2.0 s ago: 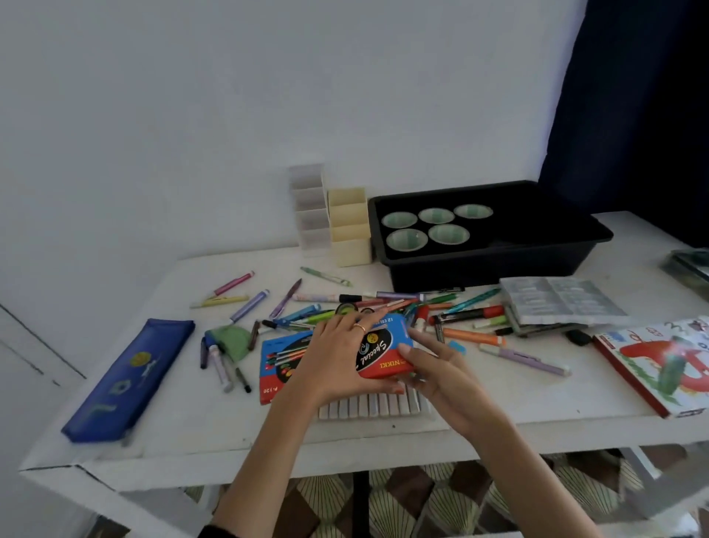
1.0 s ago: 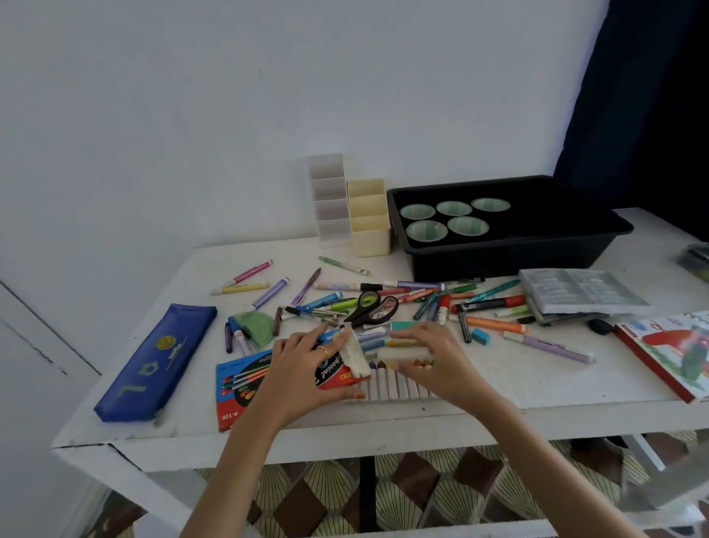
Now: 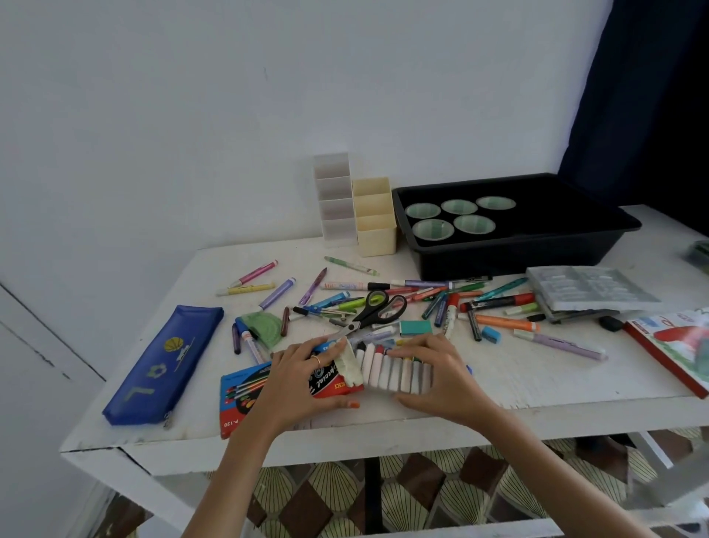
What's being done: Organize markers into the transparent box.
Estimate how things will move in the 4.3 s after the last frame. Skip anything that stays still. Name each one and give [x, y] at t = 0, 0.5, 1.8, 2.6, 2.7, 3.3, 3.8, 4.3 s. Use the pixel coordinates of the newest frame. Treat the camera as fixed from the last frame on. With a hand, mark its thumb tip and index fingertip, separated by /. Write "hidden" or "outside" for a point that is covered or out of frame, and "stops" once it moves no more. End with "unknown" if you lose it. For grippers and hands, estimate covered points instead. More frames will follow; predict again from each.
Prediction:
blue and red watercolor box: [290, 386] [309, 393] [348, 349] [411, 315] [412, 317] [411, 322] stops
left hand: [355, 401]/[345, 336] [373, 419]/[371, 358] [411, 335]/[343, 275] [387, 262]/[384, 266] [387, 261]/[381, 251] [380, 273]/[394, 268] [383, 269]/[392, 271] [383, 277]/[387, 258]
right hand: [393, 391]/[389, 347] [390, 392]/[385, 353] [391, 341]/[393, 309] [422, 263]/[422, 277] [422, 263]/[421, 272] [415, 266]/[411, 258] [427, 265]/[416, 267] [440, 260]/[415, 272]

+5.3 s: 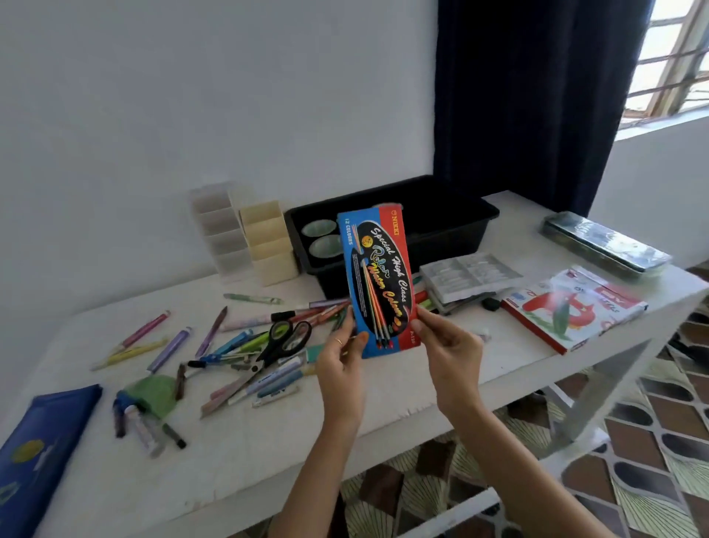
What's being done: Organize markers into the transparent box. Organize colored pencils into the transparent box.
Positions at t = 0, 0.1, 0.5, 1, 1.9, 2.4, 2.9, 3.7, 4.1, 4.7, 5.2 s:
blue and red watercolor box: [379, 280] [409, 263] [524, 234] [575, 236] [579, 241] [579, 238] [568, 224] stops
transparent slotted plastic tray: [470, 275] [470, 275] [470, 275] [470, 275] [470, 275] [470, 275] [470, 275] [458, 273] [402, 348] [346, 445] [351, 411]
left hand: [364, 333]/[355, 309] [402, 312]/[390, 288] [536, 260]/[520, 247] [604, 246]/[593, 246] [616, 248]/[599, 250] [593, 240]/[579, 237] [467, 246]/[468, 230] [419, 273]/[406, 263] [347, 330]/[348, 324] [312, 383]/[308, 377] [326, 384]/[304, 368]
right hand: [417, 325]/[416, 310] [452, 304]/[450, 290] [584, 251]/[581, 240] [638, 232]/[635, 226] [645, 231]/[637, 224] [638, 229]/[632, 218] [520, 241]/[505, 235] [493, 262]/[490, 246] [421, 291]/[418, 302] [360, 380]/[350, 372] [361, 353]/[358, 344]

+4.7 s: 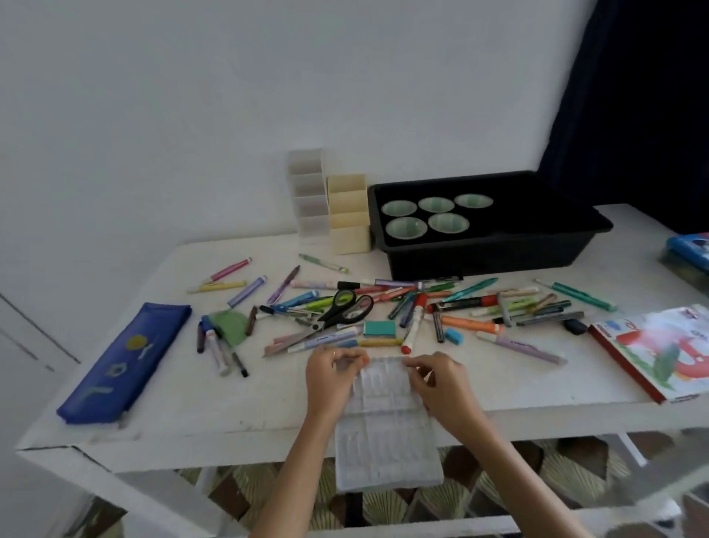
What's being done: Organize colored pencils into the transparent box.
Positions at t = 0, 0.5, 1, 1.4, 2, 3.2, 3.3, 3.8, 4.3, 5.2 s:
transparent slotted plastic tray: [384, 422] [394, 391] [407, 373] stops
black oil pastel: [439, 326] [439, 326] [439, 326] [438, 326] [443, 303] [426, 334] stops
dark blue oil pastel: [407, 314] hidden hidden hidden hidden hidden hidden hidden [426, 287] [423, 334]
left hand: [365, 355]/[362, 348] [378, 360]/[360, 339] [387, 347]/[367, 331] [384, 343]/[366, 330] [385, 344]/[368, 333] [368, 341]/[360, 329] stops
right hand: [411, 366]/[403, 355] [418, 340]/[416, 331] [435, 348]/[432, 335] [445, 329]/[444, 324] [438, 310]/[442, 294] [427, 317]/[426, 320] [423, 302]/[421, 308] [395, 307]/[426, 294] [414, 296]/[418, 283] [414, 342]/[421, 311]

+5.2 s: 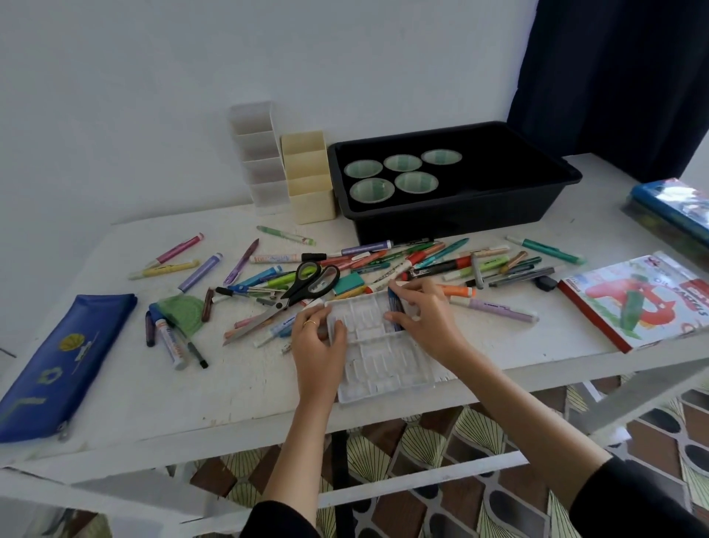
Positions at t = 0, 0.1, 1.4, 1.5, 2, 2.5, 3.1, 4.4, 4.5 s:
yellow oil pastel: [352, 293] [352, 293] [342, 296] [343, 296] [368, 273] [384, 312] [385, 317] stops
green oil pastel: [374, 267] [374, 267] [374, 267] [374, 267] [374, 267] [374, 267] [374, 267] [362, 258] [357, 251]
right hand: [387, 314]/[392, 280] [385, 317]/[389, 292] [346, 287]/[345, 286] [345, 287]/[343, 283] [363, 282]/[363, 248] [380, 317]/[382, 280] [375, 321]/[378, 293] [360, 260]/[363, 254] [355, 257]/[357, 251]

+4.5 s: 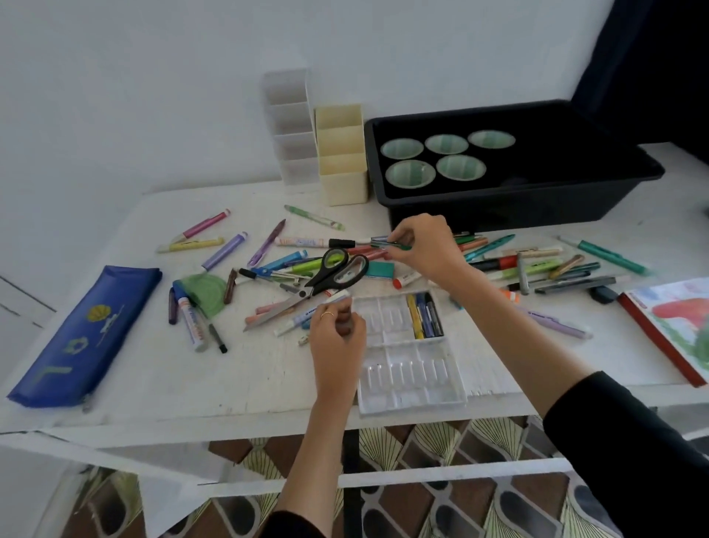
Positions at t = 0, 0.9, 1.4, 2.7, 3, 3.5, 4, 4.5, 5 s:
green oil pastel: [389, 243] [406, 313] [404, 320] stops
red-orange oil pastel: hidden hidden hidden [391, 256] [389, 260] [383, 256] [402, 318] [394, 324] [395, 324]
left hand: [352, 312]/[351, 298] [351, 314]/[349, 299] [351, 315]/[349, 299] [356, 310]/[348, 297] [357, 310]/[350, 297] [354, 312]/[351, 299] [351, 314]/[348, 300] [352, 314]/[349, 299] [306, 328]/[309, 310]
right hand: [386, 249]/[389, 242] [400, 311]/[402, 285] [397, 320]/[400, 286] [402, 255]/[399, 240] [401, 254]/[395, 246] [386, 265]/[388, 260] [392, 317]/[401, 290] [391, 325]/[394, 303] [404, 311]/[394, 295]

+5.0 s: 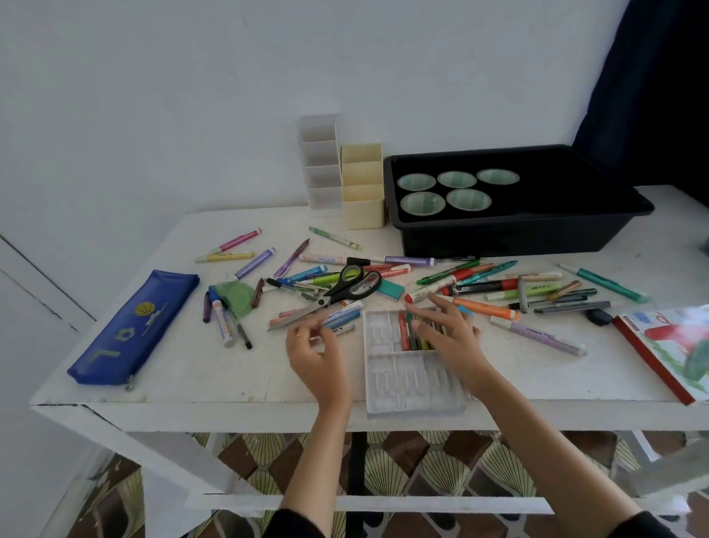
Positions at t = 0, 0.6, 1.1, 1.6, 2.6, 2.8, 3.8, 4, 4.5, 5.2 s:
white oil pastel: [339, 332] [335, 332] [395, 326] stops
blue oil pastel: [343, 319] [343, 319] [343, 319] [343, 319] [354, 313] [345, 320] [386, 327] [388, 324] [383, 325] [380, 333]
left hand: [324, 329]/[327, 312] [326, 333]/[326, 327] [387, 299]/[382, 285] [396, 321]/[392, 304] [349, 319]/[344, 314] [334, 330]/[327, 325] [384, 315]/[375, 297] [387, 328]/[375, 305] [388, 326]/[384, 334] [384, 256]/[387, 257]
right hand: [412, 320]/[403, 305] [440, 328]/[428, 311] [439, 327]/[427, 312] [436, 329]/[425, 313] stops

